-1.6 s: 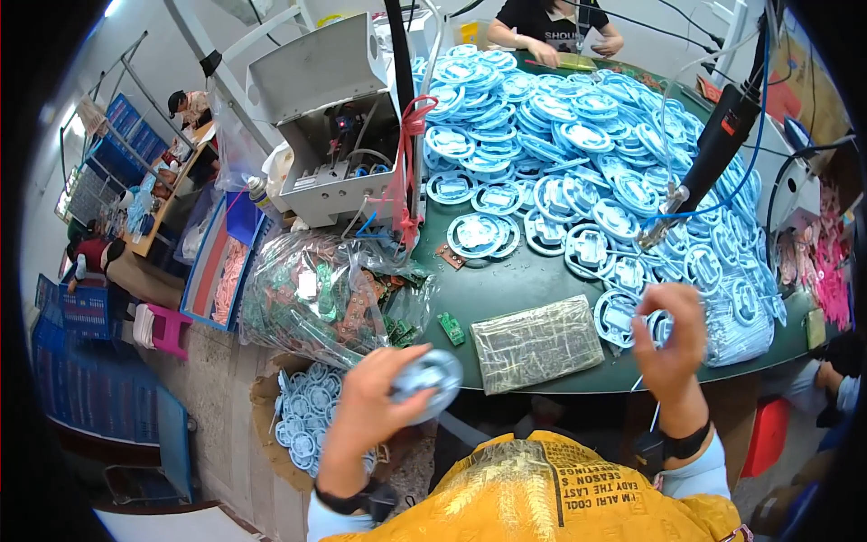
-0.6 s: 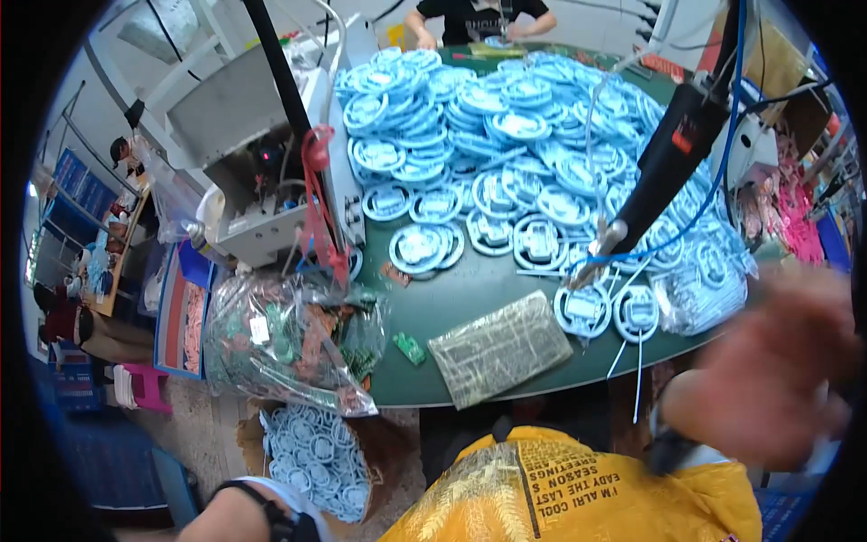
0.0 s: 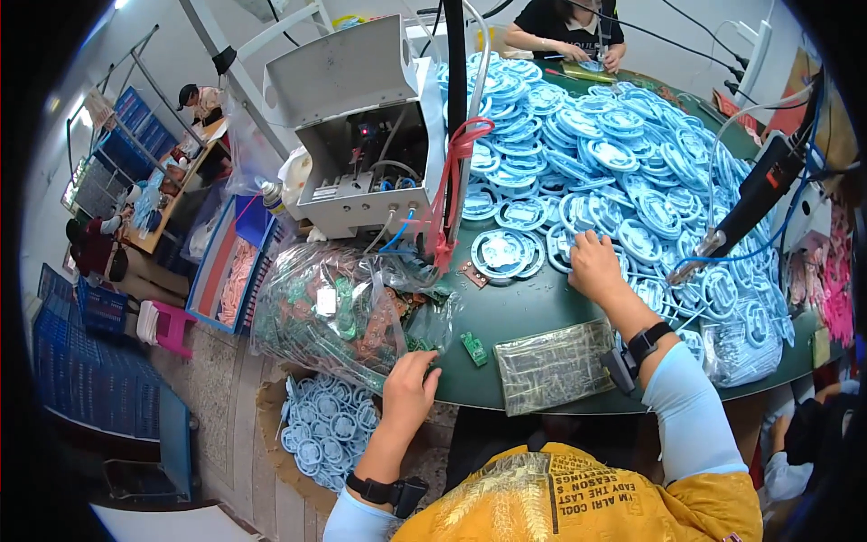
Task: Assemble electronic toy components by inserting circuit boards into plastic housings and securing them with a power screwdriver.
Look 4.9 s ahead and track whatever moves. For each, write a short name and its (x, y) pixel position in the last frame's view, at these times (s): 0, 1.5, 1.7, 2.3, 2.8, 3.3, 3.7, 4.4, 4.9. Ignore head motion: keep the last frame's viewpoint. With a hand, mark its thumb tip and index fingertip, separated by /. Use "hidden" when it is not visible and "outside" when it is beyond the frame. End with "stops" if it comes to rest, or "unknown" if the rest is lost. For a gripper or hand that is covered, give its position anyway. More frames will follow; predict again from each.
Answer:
light blue steering wheel housing base: (570, 248) (580, 354) (575, 358) (566, 375) (566, 376) (568, 378) (555, 375) (564, 376) (562, 376)
small green and brown circuit board: (474, 348) (541, 381) (538, 382) (555, 371) (570, 374) stops
left hand: (438, 374)/(434, 356) (522, 389)/(528, 378) (519, 390)/(523, 381) (531, 379)/(536, 370) (544, 381)/(550, 371) (552, 384)/(556, 374) (534, 391)/(540, 372) (553, 414)/(551, 373) unknown
right hand: (575, 266)/(578, 259) (595, 391)/(593, 362) (597, 385)/(592, 365) (570, 414)/(569, 394) (573, 410)/(569, 393) (575, 415)/(569, 396) (711, 350)/(716, 349) (712, 331)/(713, 330) (717, 332)/(720, 324)

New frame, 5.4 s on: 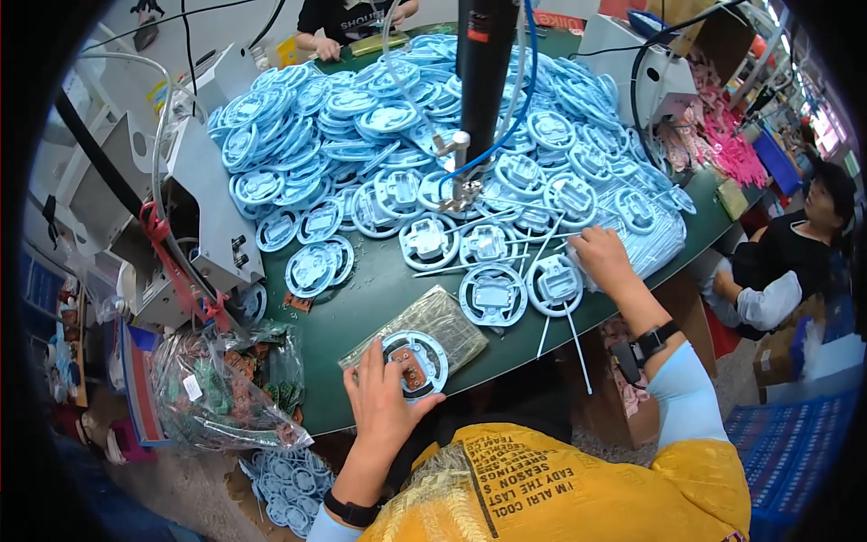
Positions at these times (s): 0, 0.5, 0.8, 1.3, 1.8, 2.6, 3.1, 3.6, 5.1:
thin light blue antenna rod: (549, 237) (536, 324) (483, 349) (483, 342) (483, 342) (474, 331) (477, 332) hidden hidden
black hanging power screwdriver: (484, 68) (484, 68) (484, 68) (484, 68) (484, 68) (506, 136) (509, 128) (365, 151) (354, 161)
left hand: (435, 400)/(407, 363) (437, 394)/(409, 364) (436, 397)/(405, 367) (436, 399)/(410, 366) (435, 401)/(412, 365) (435, 389)/(410, 352) (419, 365)/(409, 352) (411, 360)/(409, 355) (411, 360)/(408, 354)
right hand: (581, 250)/(581, 249) (512, 329)/(502, 317) (471, 359)/(458, 350) (466, 357)/(467, 349) (505, 271)/(506, 245) (392, 239)/(392, 157) (383, 229)/(385, 146) (324, 268)/(352, 205) (330, 280)/(353, 220)

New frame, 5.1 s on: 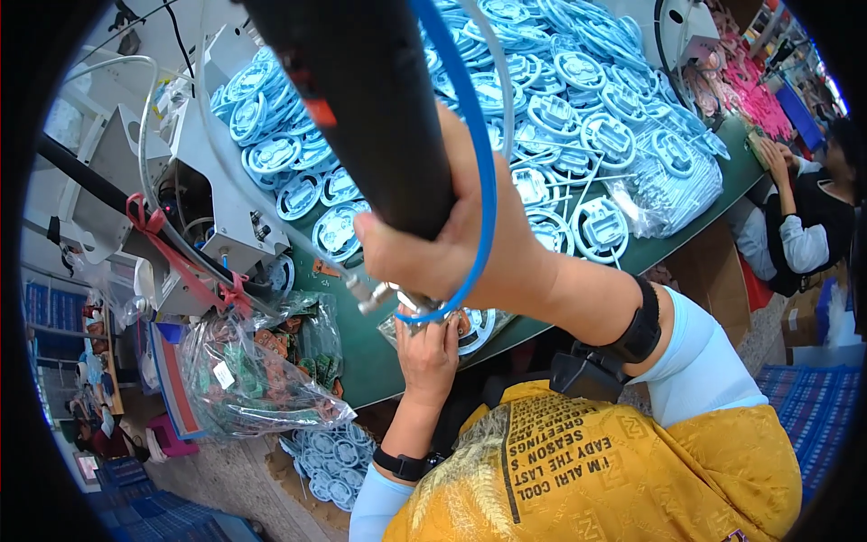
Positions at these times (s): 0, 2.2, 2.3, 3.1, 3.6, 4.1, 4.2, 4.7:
black hanging power screwdriver: (368, 115) (428, 71) (461, 61) (464, 123) (537, 99) (462, 139) (489, 145) (491, 110)
left hand: (450, 320)/(446, 314) (468, 352)/(454, 319) (467, 351)/(453, 318) (472, 344)/(452, 333) (458, 337)/(454, 323) stops
right hand: (359, 236)/(381, 161) (357, 169)/(366, 96) (368, 156)/(371, 71) (392, 253)/(382, 161) (403, 220)/(397, 93) (392, 269)/(379, 183) (389, 289)/(389, 193) (404, 251)/(385, 133)

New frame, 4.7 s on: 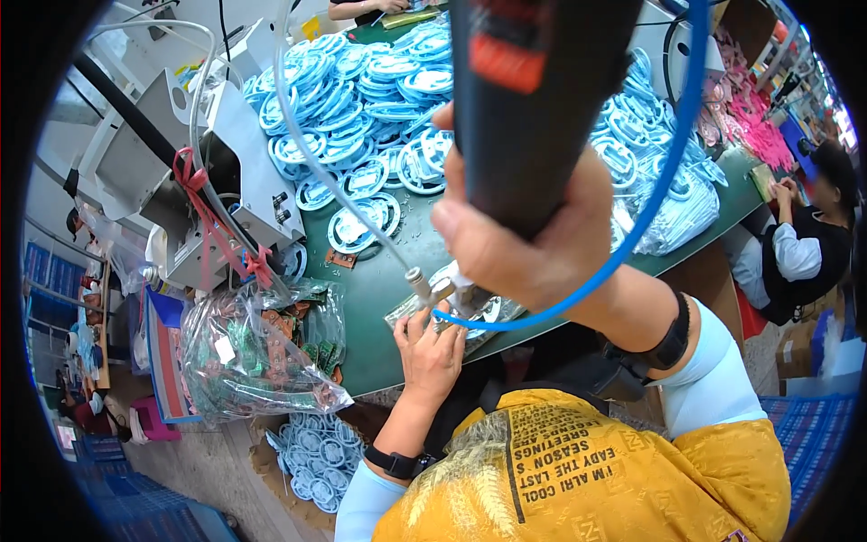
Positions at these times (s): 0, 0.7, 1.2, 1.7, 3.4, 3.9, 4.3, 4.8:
thin light blue antenna rod: hidden hidden (526, 276) (526, 276) (556, 298) (542, 288) stops
black hanging power screwdriver: (531, 102) (525, 128) (595, 38) (566, 33) stops
light blue steering wheel cover: (355, 225) (355, 225) (355, 225) (308, 197) (382, 325) (372, 332) stops
left hand: (462, 333)/(457, 326) (464, 332)/(459, 323) (412, 303)/(403, 285) (330, 241)/(326, 238) (440, 320)/(449, 312) stops
right hand: (447, 209)/(445, 113) (444, 238)/(447, 166) (540, 106)/(560, 56) (575, 218)/(590, 184) (481, 350)/(455, 272) (480, 355)/(450, 283) stops

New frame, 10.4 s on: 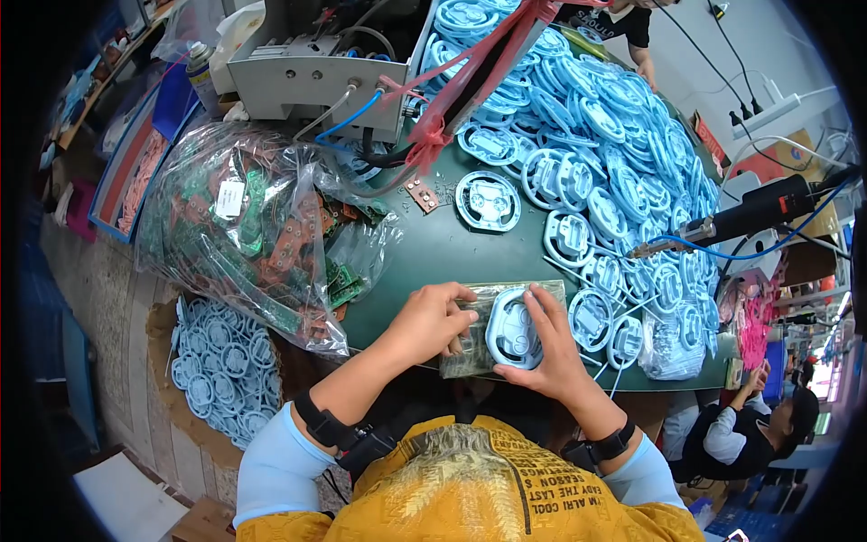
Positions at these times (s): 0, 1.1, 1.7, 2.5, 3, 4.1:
light blue steering wheel housing base: (515, 332) (513, 332) (509, 333) (501, 353) (546, 398) (651, 398)
thin light blue antenna rod: hidden hidden hidden (608, 361) (559, 459) hidden
light blue steering wheel cover: (518, 328) (515, 328) (511, 329) (507, 343) (558, 382) (665, 382)
left hand: (471, 315)/(473, 302) (484, 322)/(496, 305) (495, 319)/(493, 312) (471, 345)/(472, 319) (516, 418)/(541, 375) (623, 440)/(676, 401)
right hand: (500, 369)/(529, 294) (500, 365)/(524, 295) (491, 368)/(520, 298) (532, 391)/(547, 375) (561, 414)/(581, 408) (647, 390)/(680, 379)

